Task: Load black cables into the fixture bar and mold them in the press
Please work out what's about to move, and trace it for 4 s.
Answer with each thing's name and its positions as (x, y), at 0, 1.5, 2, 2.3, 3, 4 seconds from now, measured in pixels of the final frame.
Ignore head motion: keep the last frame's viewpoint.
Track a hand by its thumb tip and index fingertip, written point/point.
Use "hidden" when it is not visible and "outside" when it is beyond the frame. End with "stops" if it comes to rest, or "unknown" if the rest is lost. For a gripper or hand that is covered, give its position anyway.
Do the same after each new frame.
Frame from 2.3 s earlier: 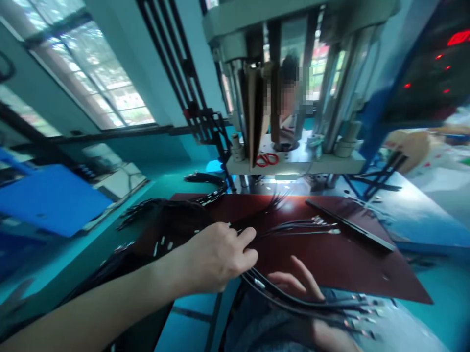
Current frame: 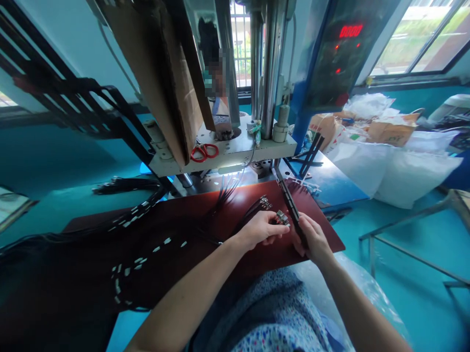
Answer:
dark metal fixture bar: (292, 208) (289, 211) (282, 210) stops
left hand: (291, 228)/(283, 229) (288, 224)/(285, 229) (286, 226)/(284, 229) (283, 213)/(281, 217) (285, 216)/(283, 221) (277, 211)/(273, 216)

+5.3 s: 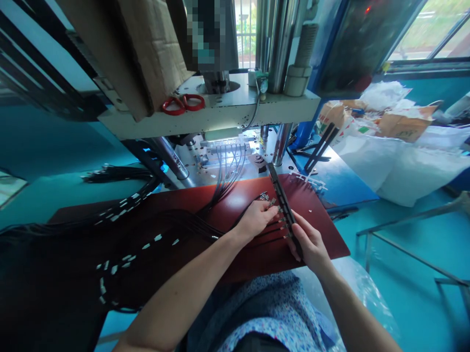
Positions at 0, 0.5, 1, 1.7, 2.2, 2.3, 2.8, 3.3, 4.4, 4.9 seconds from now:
black cable bundle with metal plugs: (263, 229) (262, 225) (261, 227) (259, 228) (259, 230) (258, 229) (258, 230) (257, 232) (241, 232) (241, 232)
dark metal fixture bar: (285, 211) (287, 209) (286, 210) (285, 210) (285, 213) (283, 215) (285, 214) (280, 216) (271, 221) (271, 221)
black cable bundle with metal plugs: (222, 190) (222, 190) (222, 190) (222, 190) (222, 190) (222, 190) (222, 190) (222, 190) (222, 180) (217, 176)
left hand: (282, 207)/(276, 218) (280, 200)/(276, 210) (278, 201)/(271, 206) (267, 190)/(266, 199) (269, 200)/(267, 207) (268, 201)/(265, 208) (256, 189)/(252, 197) (256, 197)/(253, 204) (236, 170)/(232, 167) (232, 166)/(229, 165)
right hand: (293, 223)/(285, 208) (296, 222)/(287, 208) (297, 224)/(286, 210) (294, 222)/(284, 209) (292, 225)/(283, 212) (288, 226)/(280, 212) (291, 225)/(282, 212) (283, 227)/(275, 215) unknown

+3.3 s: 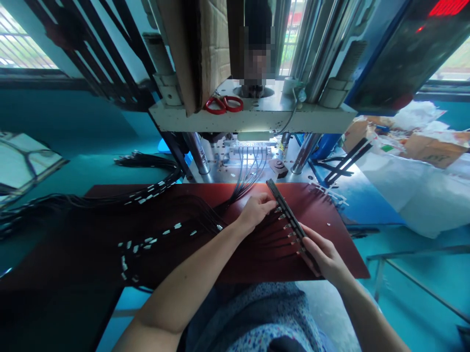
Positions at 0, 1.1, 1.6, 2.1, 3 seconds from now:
black cable bundle with metal plugs: (269, 237) (253, 234) stops
dark metal fixture bar: (294, 225) (283, 228) stops
black cable bundle with metal plugs: (240, 191) (246, 183) (244, 179) (260, 186) (303, 226)
dark metal fixture bar: (252, 145) hidden hidden (263, 148) (324, 198)
left hand: (277, 202)/(272, 208) (257, 173)/(252, 170) (254, 168)/(250, 167) (260, 169)/(269, 173) (321, 239)/(312, 252)

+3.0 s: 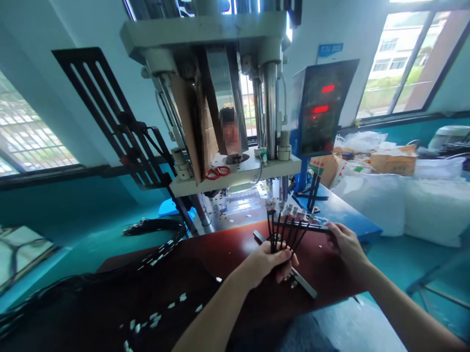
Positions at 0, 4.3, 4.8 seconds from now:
black cable bundle with metal plugs: (257, 286) (226, 220) (231, 220)
dark metal fixture bar: (303, 222) (284, 225) (284, 225)
left hand: (294, 249)/(297, 265) (230, 215)/(229, 217) (233, 215)/(233, 218)

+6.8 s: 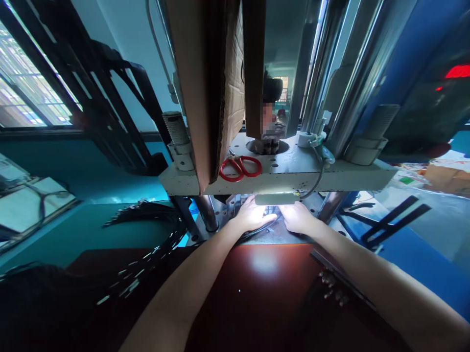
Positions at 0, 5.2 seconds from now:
black cable bundle with metal plugs: (251, 230) (228, 245)

